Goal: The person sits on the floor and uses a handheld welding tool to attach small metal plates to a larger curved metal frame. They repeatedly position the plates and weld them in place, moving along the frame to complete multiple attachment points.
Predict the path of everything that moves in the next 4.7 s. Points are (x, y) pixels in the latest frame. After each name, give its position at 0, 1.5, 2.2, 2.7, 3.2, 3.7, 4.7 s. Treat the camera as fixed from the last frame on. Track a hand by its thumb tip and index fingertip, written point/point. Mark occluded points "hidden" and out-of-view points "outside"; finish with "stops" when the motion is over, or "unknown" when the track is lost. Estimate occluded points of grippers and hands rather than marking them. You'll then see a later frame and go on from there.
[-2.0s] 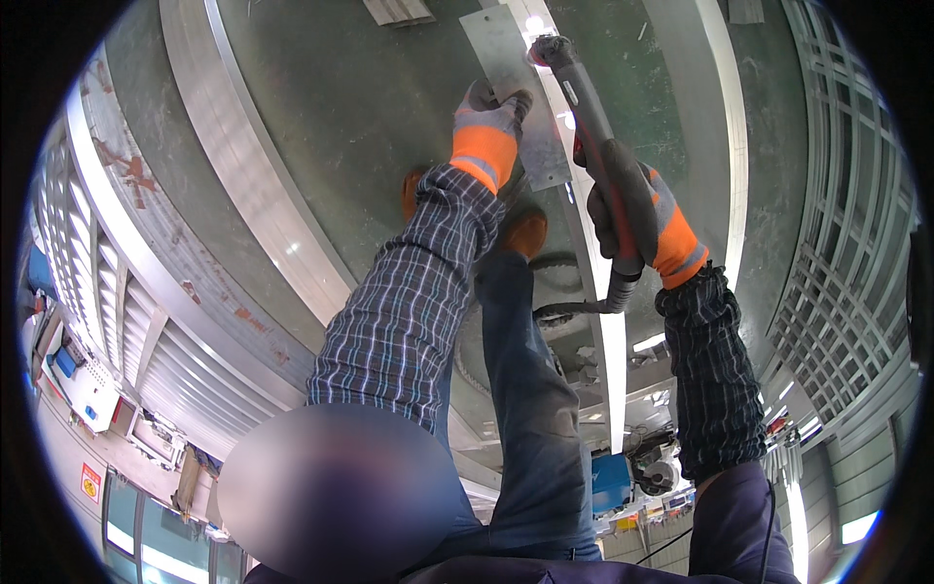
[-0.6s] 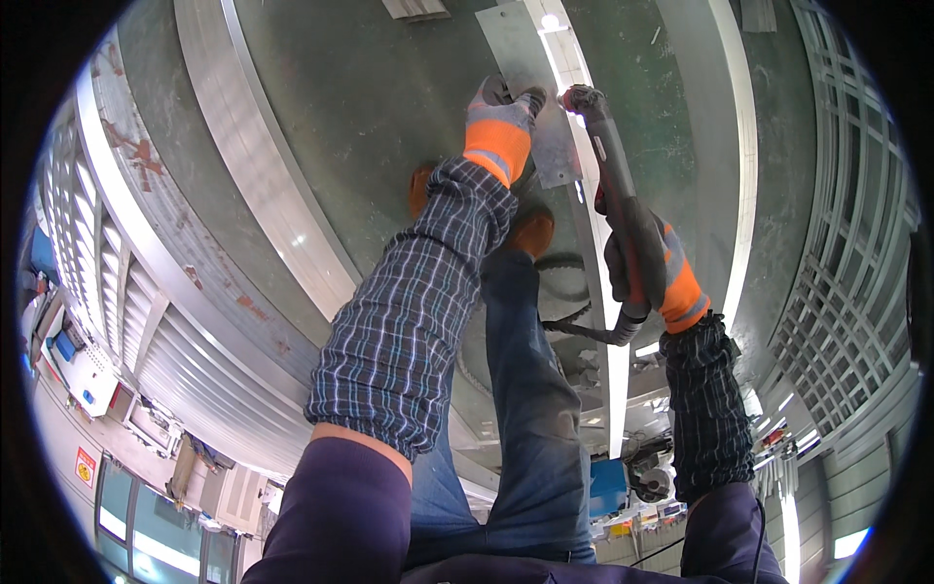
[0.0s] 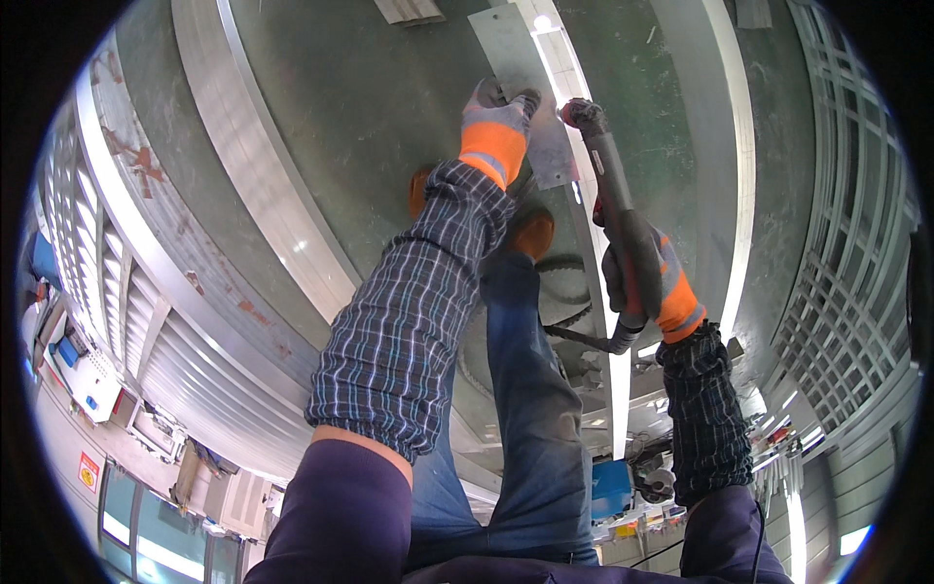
flat rectangular metal plate: (525, 91) (523, 88) (489, 175) (522, 228) (448, 245) (496, 328) (532, 259)
black and red handheld torch: (619, 216) (631, 216) (664, 284) (629, 367) (552, 435) (618, 422) (643, 331)
left hand: (536, 94)/(521, 81) (531, 97)/(522, 90) (491, 173)/(482, 162) (520, 235)/(521, 216) (451, 255)/(444, 226) (498, 327)/(485, 310) (519, 249)/(528, 229)
right hand: (624, 233)/(601, 221) (650, 213)/(606, 229) (680, 303)/(636, 320) (647, 390)/(602, 377) (570, 474)/(529, 430) (612, 451)/(603, 416) (614, 345)/(652, 336)

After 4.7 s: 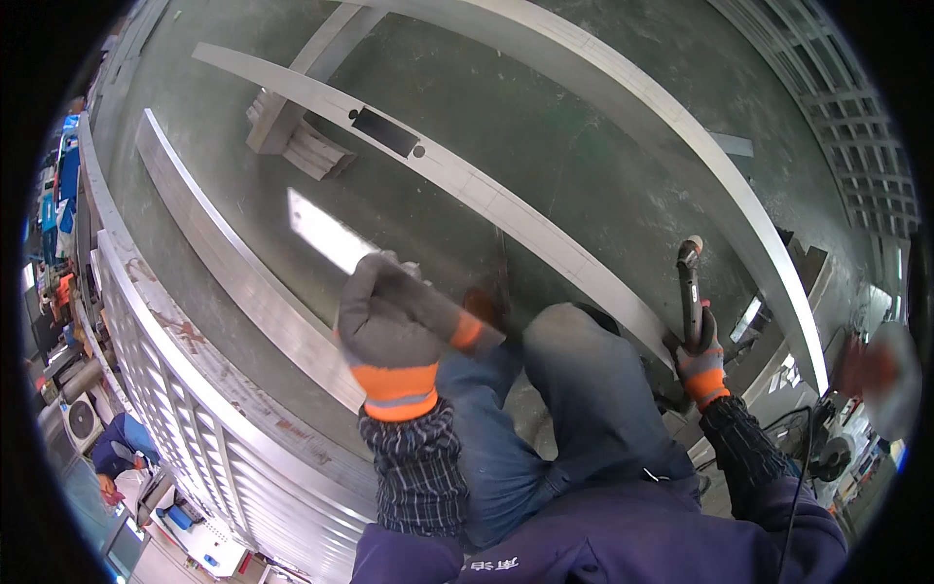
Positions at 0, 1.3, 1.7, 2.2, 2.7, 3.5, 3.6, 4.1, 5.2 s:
flat rectangular metal plate: (400, 277) (397, 322) (381, 313) (370, 349) (357, 338) (372, 340) (375, 339) (382, 347) (347, 333)
black and red handheld torch: (690, 307) (686, 305) (655, 259) (566, 234) (434, 139) (575, 203) (572, 194) (567, 192) (561, 210)
left hand: (371, 273)/(383, 256) (386, 327)/(384, 285) (375, 344)/(374, 313) (365, 372)/(366, 343) (352, 368)/(349, 328) (353, 368)/(354, 327) (366, 361)/(365, 326) (356, 370)/(349, 339) (352, 366)/(357, 333)
right hand: (668, 342)/(705, 305) (681, 337)/(699, 299) (668, 296)/(657, 251) (578, 230)/(553, 236) (430, 157)/(434, 133) (593, 192)/(581, 212) (586, 184)/(575, 206) (582, 178)/(570, 202) (563, 201)/(559, 228)

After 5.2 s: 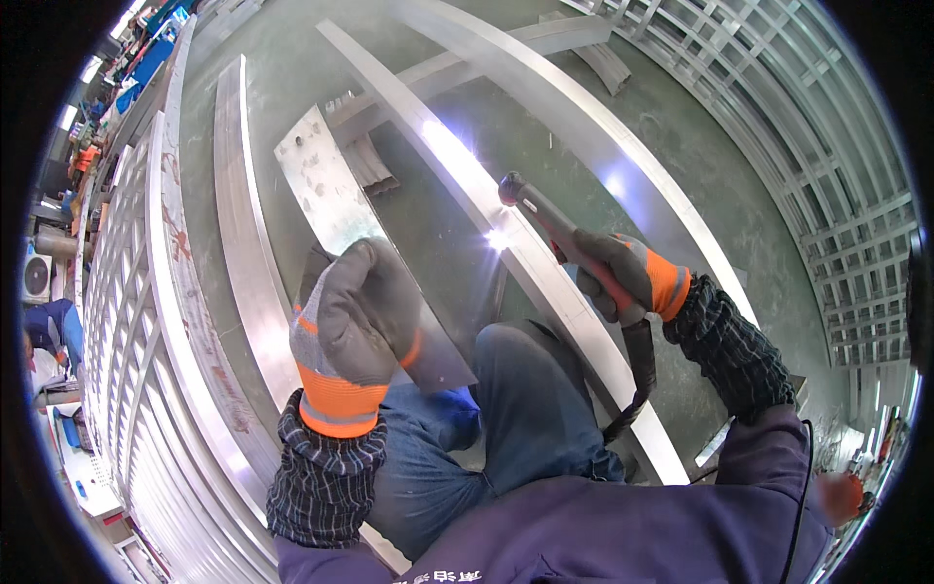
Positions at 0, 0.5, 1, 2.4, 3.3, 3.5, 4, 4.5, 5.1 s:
flat rectangular metal plate: (368, 241) (462, 273) (462, 244) (504, 264) (514, 274) (510, 274) (503, 285) (490, 296) (474, 323)
black and red handheld torch: (576, 245) (652, 291) (655, 336) (714, 354) (656, 343) (655, 342) (657, 340) (650, 341) (607, 367)
long aluminium beam with slot cutout: (522, 248) (522, 248) (522, 248) (522, 248) (522, 248) (522, 248) (522, 248) (528, 259) (517, 284)
left hand: (355, 274)/(374, 250) (460, 252)/(456, 243) (464, 225)/(448, 219) (493, 271)/(487, 254) (513, 272)/(502, 263) (508, 269)/(498, 262) (500, 280)/(492, 281) (478, 287)/(479, 285) (470, 311)/(487, 305)
right hand: (582, 233)/(570, 265) (663, 287)/(640, 306) (660, 340)/(639, 353) (732, 360)/(691, 352) (662, 349)/(638, 343) (656, 352)/(634, 343) (658, 350)/(639, 338) (650, 353)/(630, 345) (605, 386)/(591, 372)

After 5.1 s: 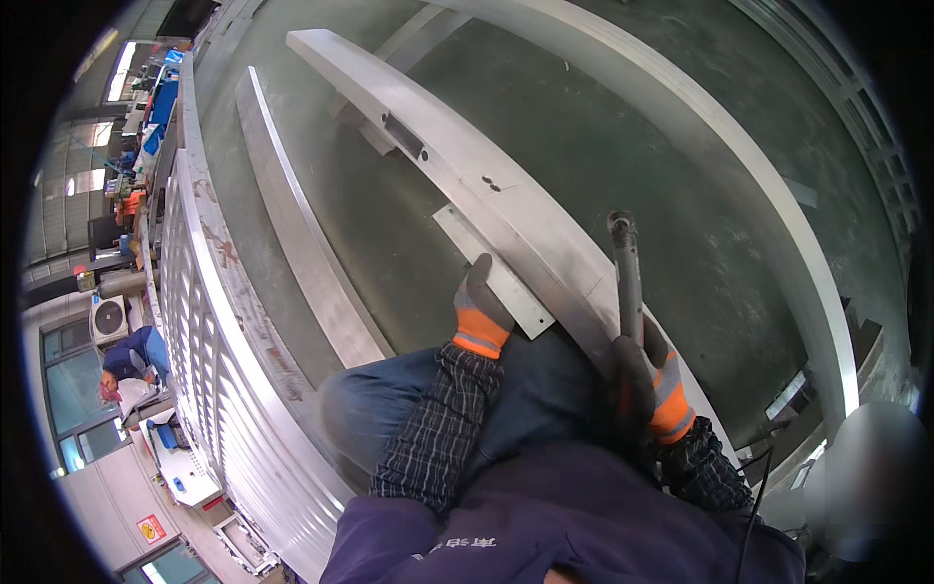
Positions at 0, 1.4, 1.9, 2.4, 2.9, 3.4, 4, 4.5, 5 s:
flat rectangular metal plate: (495, 272) (509, 242) (499, 231) (504, 223) (517, 213) (512, 217) (486, 233) (487, 234) (497, 232)
black and red handheld torch: (630, 314) (682, 284) (672, 287) (681, 277) (686, 276) (664, 289) (711, 333) (740, 375) (746, 368)
long aluminium beam with slot cutout: (525, 226) (543, 210) (540, 208) (539, 202) (550, 196) (543, 203) (547, 222) (568, 241) (554, 223)
left hand: (488, 260)/(508, 251) (501, 214)/(515, 237) (497, 210)/(499, 221) (500, 207)/(492, 209) (501, 208)/(485, 196) (518, 214)/(496, 200) (497, 234)/(482, 228) (486, 250)/(487, 219) (502, 221)/(489, 233)
right hand: (622, 338)/(617, 319) (676, 298)/(662, 305) (663, 306)/(657, 304) (667, 303)/(662, 298) (673, 303)/(664, 301) (652, 305)/(646, 296) (699, 357)/(694, 331) (740, 379)/(727, 363) (741, 378)/(728, 363)

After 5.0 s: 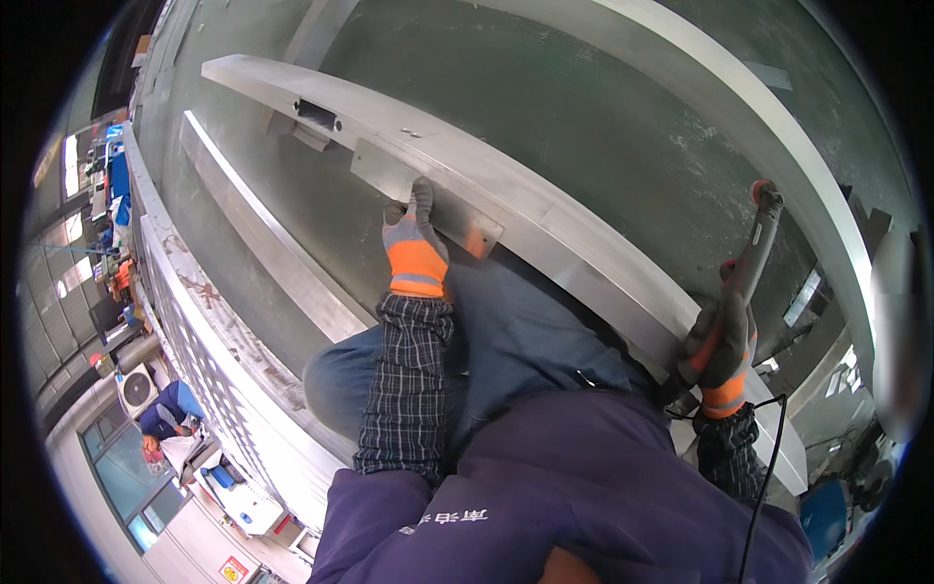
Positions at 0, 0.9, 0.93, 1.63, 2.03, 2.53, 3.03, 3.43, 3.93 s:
flat rectangular metal plate: (428, 196) (446, 169) (443, 170) (449, 162) (448, 161) (451, 160) (450, 159) (453, 153) (454, 152)
black and red handheld torch: (741, 282) (749, 256) (749, 253) (744, 250) (743, 246) (734, 236) (600, 131) (426, 7) (452, 119)
long aluminium beam with slot cutout: (467, 172) (459, 148) (456, 149) (466, 144) stops
left hand: (426, 184)/(422, 198) (429, 158)/(432, 163) (428, 159)/(432, 165) (426, 152)/(429, 157) (425, 153)/(428, 157) (433, 150)/(427, 154) (432, 152)/(438, 153) (438, 145)/(445, 147) (440, 146)/(443, 146)
right hand: (735, 295)/(721, 277) (748, 257)/(730, 248) (748, 256)/(730, 247) (745, 251)/(728, 248) (744, 252)/(722, 253) (746, 250)/(713, 240) (637, 154)/(598, 171) outside/(389, 2) (434, 92)/(449, 132)

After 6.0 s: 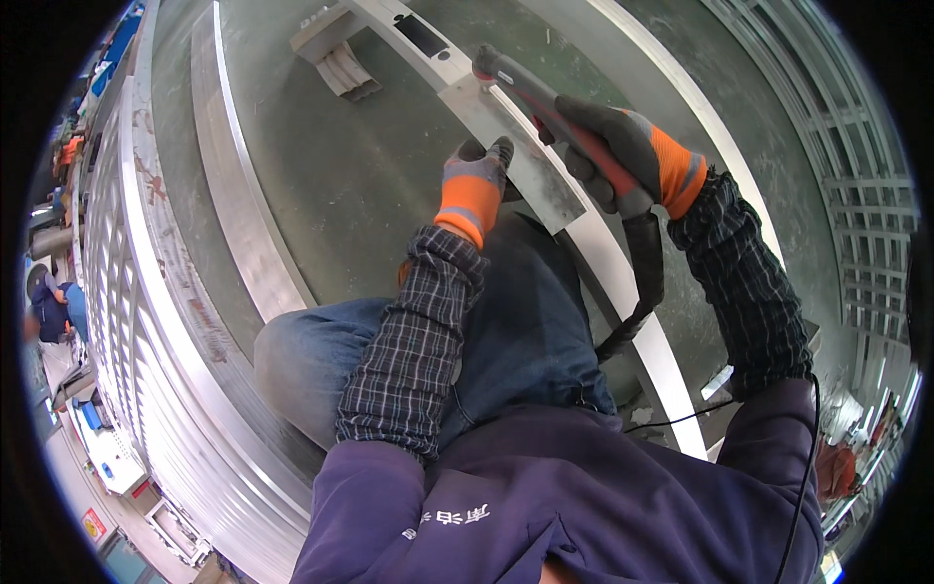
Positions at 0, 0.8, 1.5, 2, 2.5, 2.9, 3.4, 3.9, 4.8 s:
black and red handheld torch: (566, 128) (575, 138) (599, 171) (613, 192) (621, 210) (627, 216) (633, 226) (640, 240) (653, 268)
right hand: (572, 102)/(555, 140) (581, 114)/(564, 154) (611, 150)/(586, 189) (630, 176)/(610, 221) (644, 198)/(614, 228) (650, 209)/(618, 235) (656, 222)/(622, 242) (667, 246)/(630, 258) (679, 270)/(643, 286)

